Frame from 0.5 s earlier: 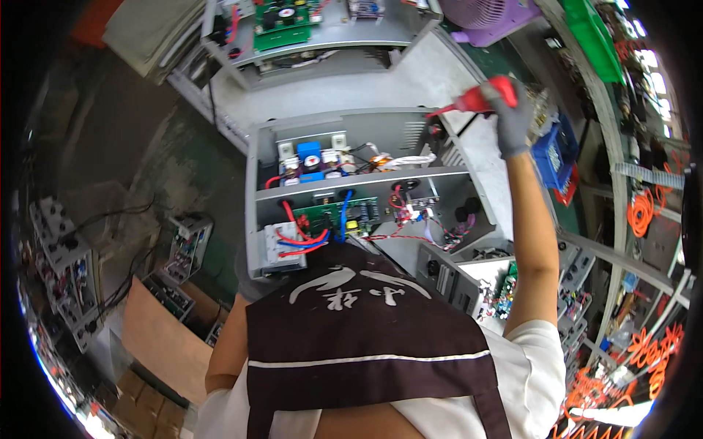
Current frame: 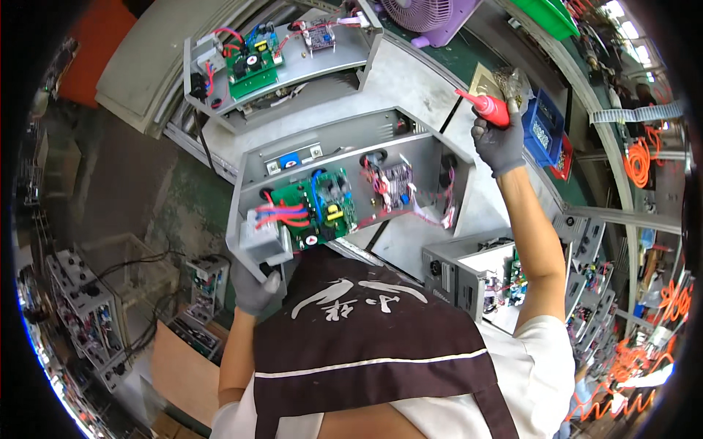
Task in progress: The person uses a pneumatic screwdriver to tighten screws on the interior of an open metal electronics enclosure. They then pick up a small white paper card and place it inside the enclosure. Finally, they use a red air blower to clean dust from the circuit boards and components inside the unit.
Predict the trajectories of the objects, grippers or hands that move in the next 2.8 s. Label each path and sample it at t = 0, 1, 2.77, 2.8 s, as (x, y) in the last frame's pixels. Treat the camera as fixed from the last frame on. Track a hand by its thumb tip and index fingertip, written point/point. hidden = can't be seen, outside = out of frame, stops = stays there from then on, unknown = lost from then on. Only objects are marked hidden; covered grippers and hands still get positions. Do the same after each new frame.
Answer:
red squeeze bottle with nozzle: (490, 109) (498, 72) (364, 70) (355, 73)
open metal electronics enclosure: (346, 192) (405, 122) (405, 87) (405, 87)
left hand: (274, 274)/(263, 246) (383, 206)/(358, 187) (206, 115)/(217, 92) (215, 114)/(227, 89)
right hand: (514, 103)/(488, 103) (512, 67)/(491, 62) (384, 69)/(379, 60) (392, 73)/(377, 63)

